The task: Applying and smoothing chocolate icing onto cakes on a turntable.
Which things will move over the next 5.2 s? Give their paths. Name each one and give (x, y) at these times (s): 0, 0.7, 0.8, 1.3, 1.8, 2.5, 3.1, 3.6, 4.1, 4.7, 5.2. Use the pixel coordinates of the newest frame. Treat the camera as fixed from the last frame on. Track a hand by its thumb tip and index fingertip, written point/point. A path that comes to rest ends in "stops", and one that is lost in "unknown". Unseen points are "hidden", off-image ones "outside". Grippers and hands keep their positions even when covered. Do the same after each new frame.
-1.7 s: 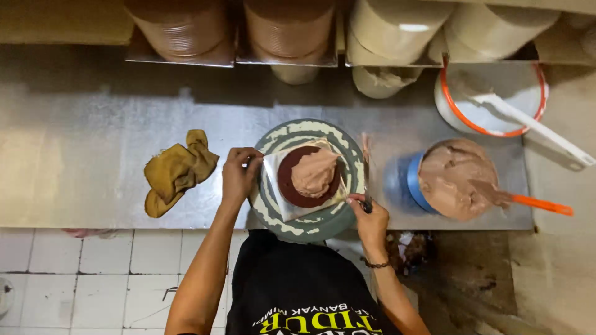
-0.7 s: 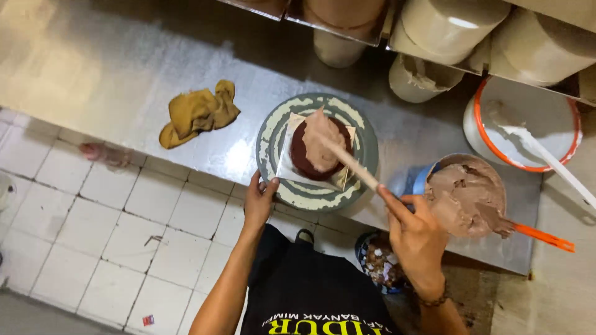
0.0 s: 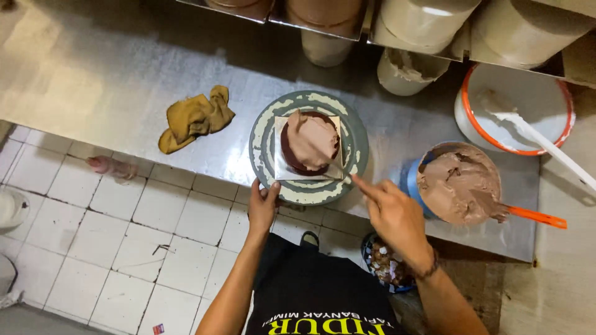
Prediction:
chocolate cake on a square board: (310, 142) (310, 140) (311, 141) (311, 140) (318, 139) (318, 136) (315, 130) (313, 133) (313, 131) (307, 134) (314, 137)
long icing knife with black handle: (341, 167) (351, 166) (341, 171) (378, 180) (351, 174) (349, 174) (353, 171) (372, 180) (351, 174) (352, 176) (355, 190)
left hand: (283, 182)/(266, 177) (271, 185)/(267, 179) (274, 184)/(271, 182) (267, 174)/(257, 169) (265, 174)/(257, 168) (272, 183)/(262, 177) (279, 185)/(270, 182) (277, 187)/(269, 181) (268, 178)/(264, 174) (264, 177)/(264, 177) (278, 187)/(287, 189)
right hand: (367, 196)/(357, 185) (375, 205)/(363, 179) (374, 211)/(360, 185) (378, 205)/(370, 184) (381, 208)/(364, 188) (378, 208)/(364, 191) (379, 207)/(366, 187) (379, 206)/(371, 187) (375, 211)/(364, 192) (380, 211)/(365, 195) (382, 224)/(372, 202)

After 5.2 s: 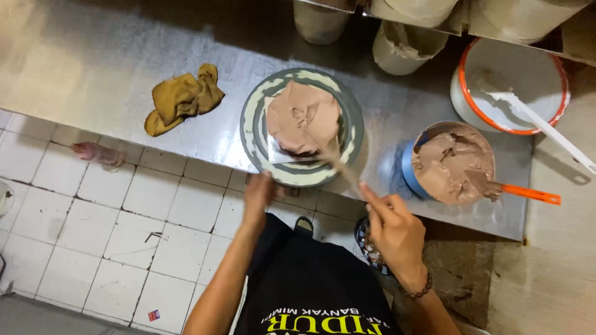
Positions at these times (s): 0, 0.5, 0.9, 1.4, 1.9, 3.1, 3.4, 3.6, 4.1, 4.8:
chocolate cake on a square board: (303, 119) (309, 118) (315, 121) (311, 120) (300, 121) stops
long icing knife with black handle: (346, 173) (382, 124) (371, 120) (367, 126) (355, 157) (340, 156) (340, 157) (338, 157) (335, 157) (333, 161)
left hand: (267, 172)/(277, 174) (252, 139)/(238, 120) (268, 104)/(269, 96) (257, 111)/(247, 99) (300, 212)/(304, 202) (264, 171)/(275, 174) (261, 167)/(269, 174) (296, 197)/(300, 195) (274, 173)/(280, 180) (293, 187)/(291, 190)
right hand: (374, 207)/(364, 185) (359, 169)/(361, 163) (346, 158)/(350, 156) (365, 168)/(373, 152) (378, 192)/(371, 172) (360, 198)/(354, 175) (358, 198)/(353, 175) (356, 199)/(351, 176) (351, 200)/(346, 176) (346, 201)/(342, 177)

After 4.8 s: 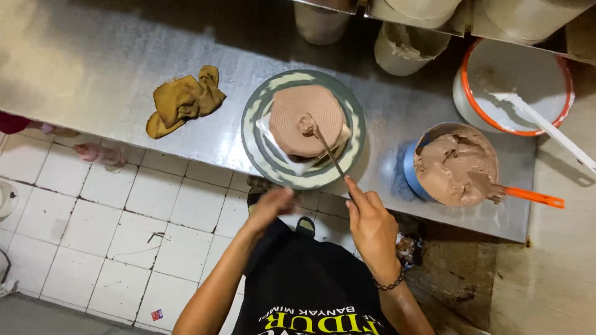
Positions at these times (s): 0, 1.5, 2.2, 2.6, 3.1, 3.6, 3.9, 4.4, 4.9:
green turntable with worn paint: (303, 129) (297, 133) (306, 130) (306, 130) (306, 130) (306, 141) (306, 144) (308, 142) (314, 139)
chocolate cake on a square board: (306, 122) (299, 125) (310, 125) (310, 125) (310, 125) (314, 133) (315, 137) (317, 133) (324, 129)
long icing knife with black handle: (336, 164) (383, 179) (476, 249) (477, 227) (465, 198) (374, 107) (344, 95) (292, 119) (297, 130)
left hand: (296, 189)/(295, 191) (226, 175)/(248, 170) (384, 232)/(390, 221) (413, 217)/(401, 182) (361, 212)/(359, 195) (295, 192)/(304, 182) (288, 186)/(292, 173) (284, 180)/(285, 166) (283, 178)/(286, 167)
right hand: (349, 204)/(345, 180) (386, 218)/(390, 200) (482, 294)/(498, 286) (479, 230)/(481, 227) (484, 215)/(480, 211) (401, 102)/(393, 95) (370, 77)/(345, 78) (300, 112)/(289, 110) (304, 115)/(299, 118)

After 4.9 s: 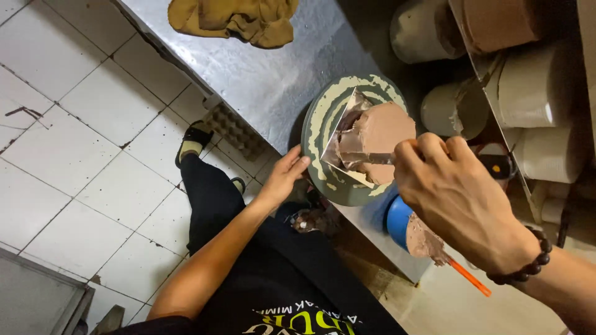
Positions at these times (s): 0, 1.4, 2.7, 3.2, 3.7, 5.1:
green turntable with worn paint: (358, 140) (326, 124) (353, 136) (355, 143) (356, 142) (353, 146)
chocolate cake on a square board: (377, 140) (336, 127) (371, 138) (376, 143) stops
long icing knife with black handle: (414, 160) (487, 278) (459, 220) (429, 166) (423, 156) (418, 169)
left hand: (307, 161)/(304, 144) (318, 230)/(327, 222) (313, 189)/(318, 186) (310, 176)/(313, 162) (314, 187)/(320, 179) (312, 176)/(317, 175)
right hand: (442, 157)/(429, 152) (491, 291)/(490, 277) (484, 251)/(480, 230) (442, 163)/(411, 144) (414, 163)/(419, 149) (429, 186)/(420, 174)

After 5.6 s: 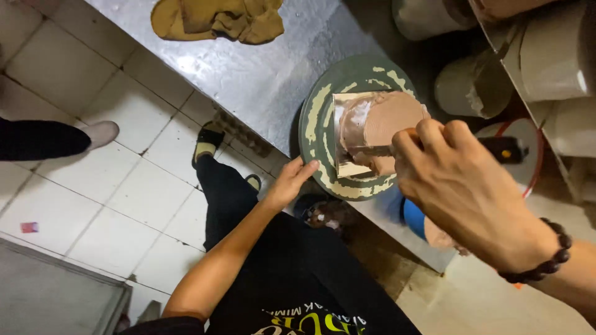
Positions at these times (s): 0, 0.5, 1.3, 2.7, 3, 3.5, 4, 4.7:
green turntable with worn paint: (359, 128) (360, 129) (360, 129) (348, 132) (348, 131) (349, 128) (351, 126) (346, 127)
chocolate cake on a square board: (384, 128) (379, 134) (379, 134) (371, 136) (369, 133) (371, 131) (374, 131) (368, 131)
long icing knife with black handle: (424, 151) (509, 261) (429, 253) (413, 155) (415, 149) (415, 137) (419, 143) (416, 150)
left hand: (315, 166)/(319, 169) (320, 224)/(325, 216) (363, 232)/(367, 208) (310, 179)/(316, 175) (311, 179)/(318, 171) (312, 173)/(317, 157) (313, 173)/(320, 163) (307, 169)/(313, 154)
right hand: (438, 165)/(436, 156) (529, 278)/(522, 261) (433, 266)/(430, 256) (432, 158)/(402, 134) (418, 156)/(425, 154) (417, 140)/(410, 122) (427, 147)/(408, 129) (416, 153)/(385, 124)

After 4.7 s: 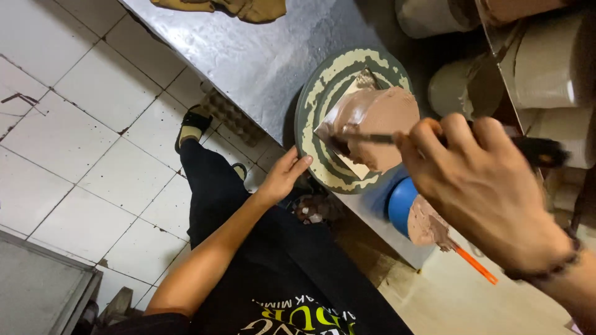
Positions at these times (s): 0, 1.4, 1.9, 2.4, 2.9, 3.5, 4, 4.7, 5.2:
long icing knife with black handle: (438, 143) (438, 150) (447, 120) (429, 166) (433, 153) (434, 151) (436, 155) (439, 162) (440, 173)
left hand: (309, 161)/(315, 146) (316, 177)/(319, 180) (324, 189)/(324, 189) (307, 163)/(316, 154) (314, 166)/(320, 162) (311, 160)/(317, 149) (314, 166)/(316, 156) (326, 188)/(328, 175) (300, 143)/(295, 129)
right hand: (437, 147)/(409, 115) (429, 158)/(412, 130) (445, 121)/(427, 102) (425, 163)/(423, 151) (434, 149)/(434, 141) (443, 150)/(426, 136) (435, 155)/(420, 136) (444, 154)/(441, 144) (436, 173)/(442, 162)

